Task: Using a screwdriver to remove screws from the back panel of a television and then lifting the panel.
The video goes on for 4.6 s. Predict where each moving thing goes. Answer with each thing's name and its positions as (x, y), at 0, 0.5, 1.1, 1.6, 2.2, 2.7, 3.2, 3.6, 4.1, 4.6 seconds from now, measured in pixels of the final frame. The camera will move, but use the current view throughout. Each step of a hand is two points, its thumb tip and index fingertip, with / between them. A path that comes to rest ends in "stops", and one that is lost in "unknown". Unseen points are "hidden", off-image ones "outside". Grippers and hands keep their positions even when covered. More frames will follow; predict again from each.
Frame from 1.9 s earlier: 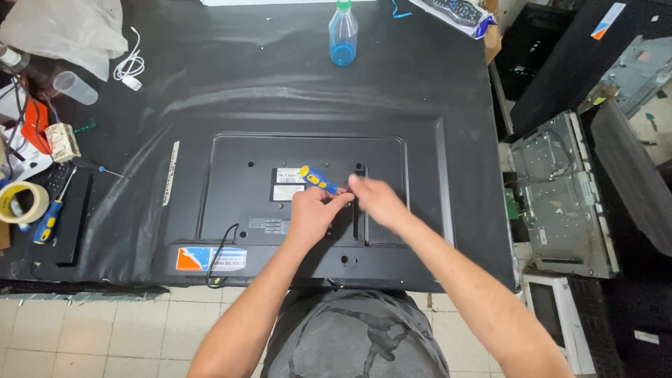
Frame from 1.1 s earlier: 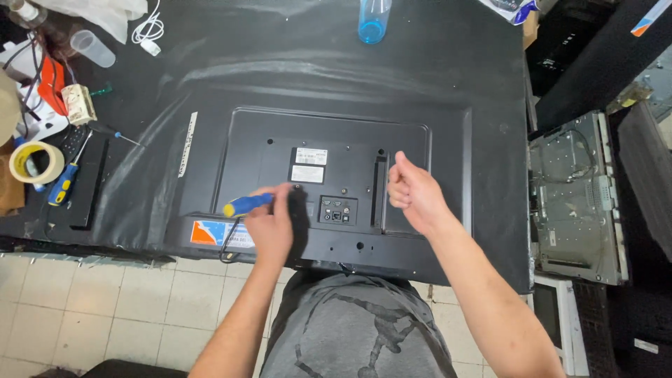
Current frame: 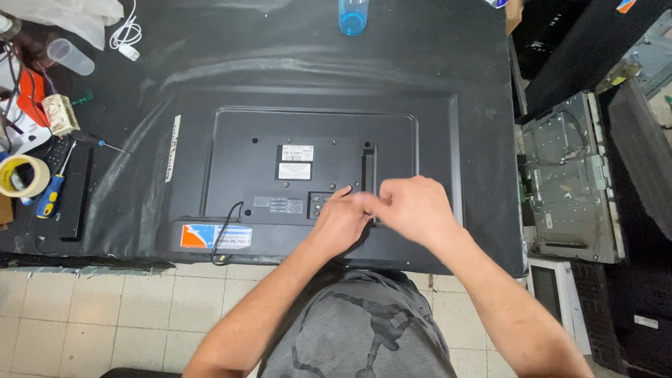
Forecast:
blue and yellow screwdriver: (365, 205) (368, 214) (374, 198) (374, 200) (371, 201) (371, 205) (350, 195) (331, 201) (341, 238) (361, 245)
left hand: (371, 216)/(367, 215) (369, 217)/(362, 218) (373, 210)/(368, 204) (374, 212)/(369, 212) (369, 214)/(366, 210) (374, 217)/(376, 204) (376, 208)/(367, 211) (327, 199)/(313, 177) (349, 244)/(349, 229) (359, 245)/(366, 239)
right hand: (363, 193)/(388, 214) (369, 220)/(372, 220) (366, 205)/(365, 193) (365, 205)/(362, 195) (362, 212)/(356, 197) (360, 212)/(356, 203) (373, 195)/(370, 214) (374, 196)/(378, 223) (407, 216)/(397, 203) (363, 252)/(371, 252)

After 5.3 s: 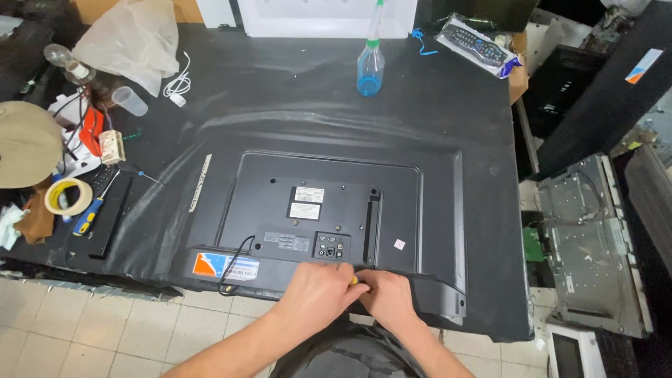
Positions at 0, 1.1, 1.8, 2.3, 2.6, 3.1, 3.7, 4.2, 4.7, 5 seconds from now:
blue and yellow screwdriver: (354, 281) hidden hidden hidden hidden hidden hidden (467, 294) (477, 293) (483, 292)
left hand: (364, 286)/(338, 287) (369, 291)/(347, 295) (352, 288)/(357, 287) (350, 290)/(349, 285) (348, 293)/(351, 282) (341, 293)/(346, 294) (340, 299)/(349, 310) (447, 300)/(448, 311) (476, 308)/(479, 316) (462, 294)/(469, 315)
right hand: (366, 291)/(361, 290) (368, 286)/(374, 294) (368, 288)/(375, 293) (358, 290)/(371, 293) (359, 289)/(370, 294) (358, 291)/(374, 300) (373, 281)/(373, 280) (535, 304)/(516, 311) (515, 316)/(505, 318) (485, 300)/(482, 299)

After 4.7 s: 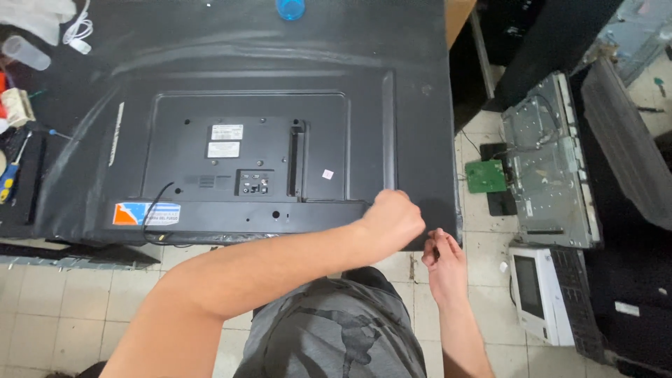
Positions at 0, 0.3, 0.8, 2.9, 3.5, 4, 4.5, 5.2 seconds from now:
blue and yellow screwdriver: (400, 211) (408, 211) (405, 224) (403, 221) (397, 219) (398, 217) (285, 235) (70, 268)
left hand: (396, 225)/(397, 231) (387, 216)/(396, 235) (391, 224)/(389, 223) (390, 213)/(392, 228) (381, 214)/(386, 221) (378, 216)/(385, 229) (376, 233)/(381, 241) (13, 262)/(30, 250)
right hand: (439, 230)/(430, 233) (420, 222)/(416, 221) (413, 240)/(409, 241) unknown

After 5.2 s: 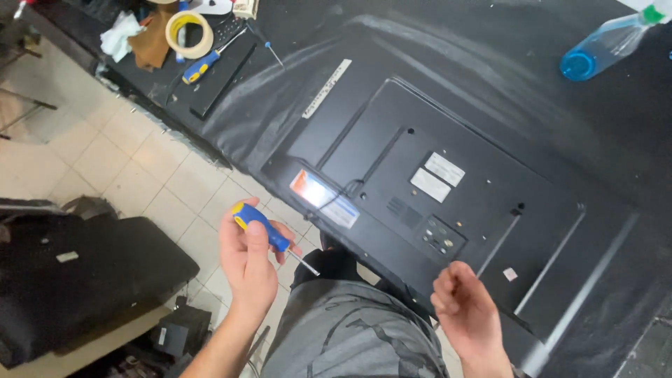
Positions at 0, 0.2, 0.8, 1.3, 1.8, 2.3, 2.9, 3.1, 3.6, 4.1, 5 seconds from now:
blue and yellow screwdriver: (275, 238) (252, 183) (213, 114) (253, 104) stops
black power cord: (326, 204) (326, 204) (326, 204) (326, 204) (313, 203) (319, 198) (341, 128) (359, 119) (328, 130) (268, 154) (273, 142)
left hand: (255, 223)/(260, 208) (232, 161)/(238, 149) (211, 99)/(198, 88) (250, 106)/(249, 97) (303, 225)/(300, 216) (292, 216)/(299, 226) (300, 53)/(287, 60) (351, 42)/(333, 41) (335, 50)/(320, 63) (250, 165)/(247, 155) (255, 170)/(252, 160)
right hand: (463, 270)/(459, 282) (424, 241)/(429, 271) (406, 211)/(400, 237) (386, 196)/(383, 223) (419, 256)/(438, 238) (413, 286)/(440, 252) (419, 273)/(439, 256) (421, 268)/(438, 253) (379, 229)/(382, 223) (297, 107)/(294, 117) outside

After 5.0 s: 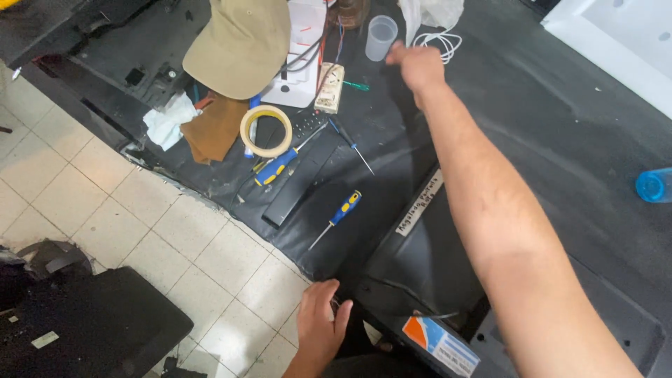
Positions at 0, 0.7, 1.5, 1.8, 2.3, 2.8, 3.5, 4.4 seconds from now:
black power cord: (394, 292) (392, 311) (399, 293) (399, 303) (414, 326) (430, 321) outside (620, 302)
small clear plastic cup: (381, 38) (393, 103) (390, 113) (393, 113) (399, 116) stops
left hand: (348, 302)/(337, 283) (350, 290)/(339, 277) (351, 282)/(341, 274) (349, 281)/(340, 274) (367, 310)/(361, 298) (381, 330)/(360, 314) outside outside
right hand: (390, 52)/(389, 58) (398, 107)/(410, 116) (402, 102)/(385, 111) (407, 101)/(389, 106) (524, 230)/(518, 199) outside outside outside/(638, 207)

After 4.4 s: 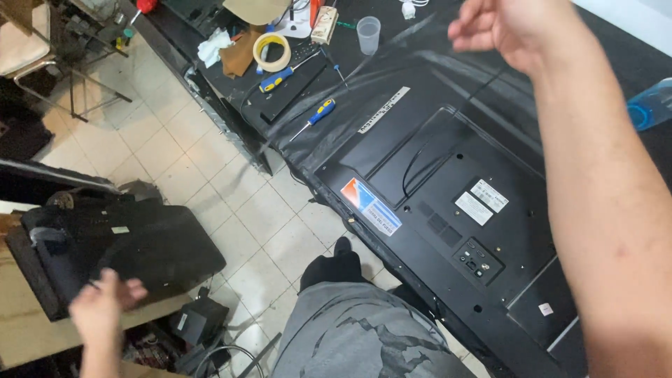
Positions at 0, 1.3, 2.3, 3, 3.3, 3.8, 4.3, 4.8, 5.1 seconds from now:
black television back panel: (494, 223) (494, 223) (494, 223) (494, 223) (494, 223) (494, 223) (494, 223) (494, 223) (470, 224)
black power cord: (462, 107) (448, 73) (479, 71) stops
left hand: (113, 270)/(132, 285) (271, 50)/(284, 28) (408, 184)/(403, 166) (342, 219)/(362, 180) (396, 219)/(405, 186) (435, 217)/(421, 181) (363, 233)/(382, 190) (340, 218)/(362, 186) (336, 219)/(362, 177)
right hand: outside/(451, 12) (494, 168)/(494, 164) (529, 377)/(583, 373) (485, 363)/(536, 341) (483, 287)/(510, 285) (478, 277)/(511, 278) (479, 352)/(535, 328) (492, 372)/(532, 350) (491, 368)/(536, 342)

